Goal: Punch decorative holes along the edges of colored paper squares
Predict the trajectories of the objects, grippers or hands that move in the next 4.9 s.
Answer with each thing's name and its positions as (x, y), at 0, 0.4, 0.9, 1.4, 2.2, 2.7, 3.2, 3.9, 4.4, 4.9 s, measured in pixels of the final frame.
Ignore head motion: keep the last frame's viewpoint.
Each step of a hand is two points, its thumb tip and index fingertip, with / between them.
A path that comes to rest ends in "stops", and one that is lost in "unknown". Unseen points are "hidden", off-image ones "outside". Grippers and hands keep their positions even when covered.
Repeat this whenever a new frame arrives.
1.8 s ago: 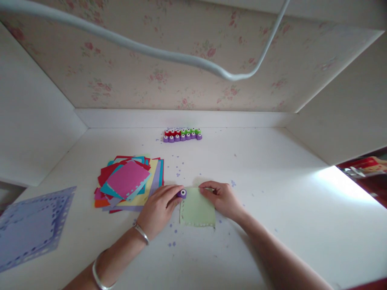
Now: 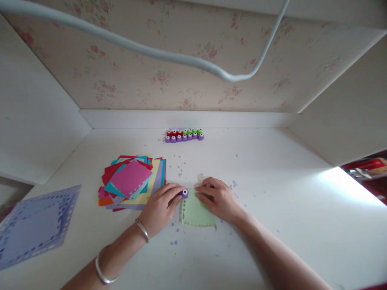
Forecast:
purple craft punch: (184, 193) (184, 193) (187, 195) (187, 194) (186, 194) (174, 195) (190, 204) (261, 167) stops
left hand: (181, 196)/(186, 190) (179, 190)/(183, 187) (188, 190)/(191, 193) (192, 192)/(190, 190) (191, 192)/(189, 189) (179, 201)/(177, 188) (187, 213)/(187, 194) (191, 219)/(198, 217) (185, 175)/(188, 173) (168, 141)/(168, 137)
right hand: (200, 194)/(195, 190) (201, 195)/(196, 191) (201, 195)/(196, 190) (201, 194)/(197, 190) (202, 194)/(197, 190) (203, 192)/(198, 189) (200, 210)/(189, 203) (262, 165)/(261, 161) (204, 191)/(202, 182) (204, 195)/(202, 184)

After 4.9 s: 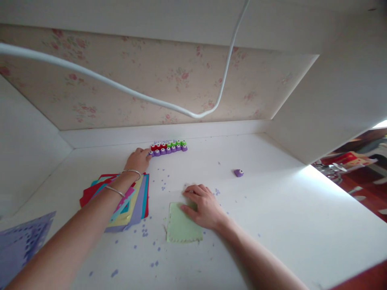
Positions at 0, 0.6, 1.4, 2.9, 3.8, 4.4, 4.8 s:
light green paper square: (184, 222) (184, 222) (184, 222) (184, 229) (185, 228) (187, 227) (189, 229)
purple craft punch: (151, 154) (156, 195) (161, 213) (163, 214) (166, 216) stops
left hand: (150, 156)/(151, 152) (157, 195)/(154, 193) (156, 219)/(165, 208) (162, 219)/(163, 209) (164, 222)/(167, 212) (164, 222)/(167, 212) (164, 223)/(169, 215)
right hand: (184, 208)/(182, 197) (182, 211)/(181, 200) (189, 210)/(187, 200) (189, 208)/(187, 212) stops

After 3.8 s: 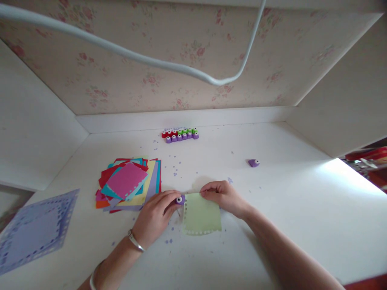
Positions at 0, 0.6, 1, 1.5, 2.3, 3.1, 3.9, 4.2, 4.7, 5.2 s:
purple craft punch: (180, 200) (181, 199) (183, 201) (183, 201) (182, 198) (183, 198) (187, 199) (188, 199) (185, 198) (185, 201)
left hand: (178, 205)/(181, 196) (178, 205)/(181, 196) (178, 206)/(183, 199) (181, 206)/(182, 197) (178, 203)/(181, 195) (180, 204)/(182, 193) (182, 199)/(185, 196) (184, 197)/(185, 196) stops

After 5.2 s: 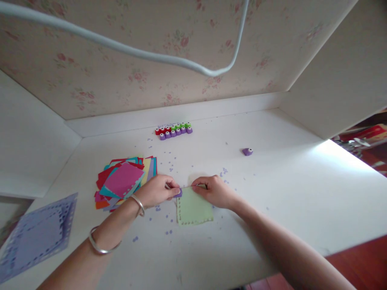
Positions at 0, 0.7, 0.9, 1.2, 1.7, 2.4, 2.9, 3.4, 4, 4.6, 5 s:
purple craft punch: (178, 193) (167, 192) (167, 192) (170, 196) (202, 171) (241, 153) (243, 154) stops
purple craft punch: (189, 130) (189, 130) (189, 130) (189, 130) (189, 130) (189, 130) (189, 130) (189, 130) (197, 155) (184, 193) (177, 199)
left hand: (181, 191)/(178, 194) (169, 198)/(169, 187) (166, 196)/(167, 189) (167, 204)/(168, 191) (177, 214)/(181, 202) (182, 216)/(190, 208) (181, 217)/(189, 209) (180, 217)/(187, 209) (179, 216)/(187, 211) (181, 204)/(180, 191) (176, 202)/(178, 193)
right hand: (197, 188)/(192, 190) (199, 187)/(194, 189) (199, 184)/(194, 186) (191, 192)/(185, 177) (206, 175)/(203, 167) (239, 153)/(242, 146) (232, 154)/(233, 148) (187, 138)/(189, 127) (196, 156)/(194, 151) (190, 198)/(183, 188) (188, 199)/(182, 184)

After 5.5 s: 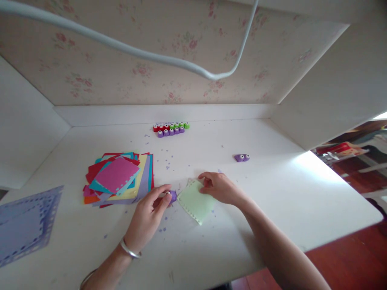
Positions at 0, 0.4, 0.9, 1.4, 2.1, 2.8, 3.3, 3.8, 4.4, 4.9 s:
light green paper square: (197, 201) (191, 176) (184, 176) (184, 176) (184, 177) (182, 178) (183, 178) (181, 180) (178, 178) (178, 178)
purple craft punch: (171, 196) (165, 189) stops
left hand: (171, 196)/(172, 189) (168, 195)/(166, 184) (163, 194)/(160, 185) (164, 196)/(163, 187) (163, 196)/(163, 187) (163, 195)/(163, 187) (163, 195)/(164, 187) (165, 195)/(165, 185) (166, 197)/(163, 185) (164, 195)/(162, 187)
right hand: (202, 191)/(198, 183) (202, 177)/(205, 182) (195, 177)/(193, 180) (194, 178)/(194, 183) (195, 178)/(194, 182) (195, 181)/(194, 186) (195, 181)/(193, 186) (191, 184)/(190, 187) (194, 182)/(191, 169) (185, 196)/(176, 191)

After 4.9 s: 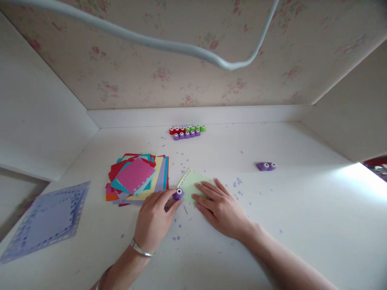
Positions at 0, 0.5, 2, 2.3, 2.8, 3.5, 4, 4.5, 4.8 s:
purple craft punch: (178, 193) (179, 193) (183, 194) (182, 194) (182, 195) (169, 202) (204, 193) (248, 166) (256, 167)
left hand: (179, 201)/(177, 192) (179, 201)/(177, 191) (185, 189)/(183, 187) (185, 190)/(184, 186) (186, 189)/(187, 188) (173, 208)/(170, 197) (192, 206)/(194, 192) (193, 208)/(198, 198) (193, 209)/(197, 201)
right hand: (201, 205)/(192, 198) (201, 205)/(192, 195) (195, 202)/(188, 189) (195, 202)/(188, 190) (195, 203)/(188, 190) (203, 196)/(195, 190) (211, 195)/(205, 188) (251, 168)/(251, 164) (256, 166)/(258, 166)

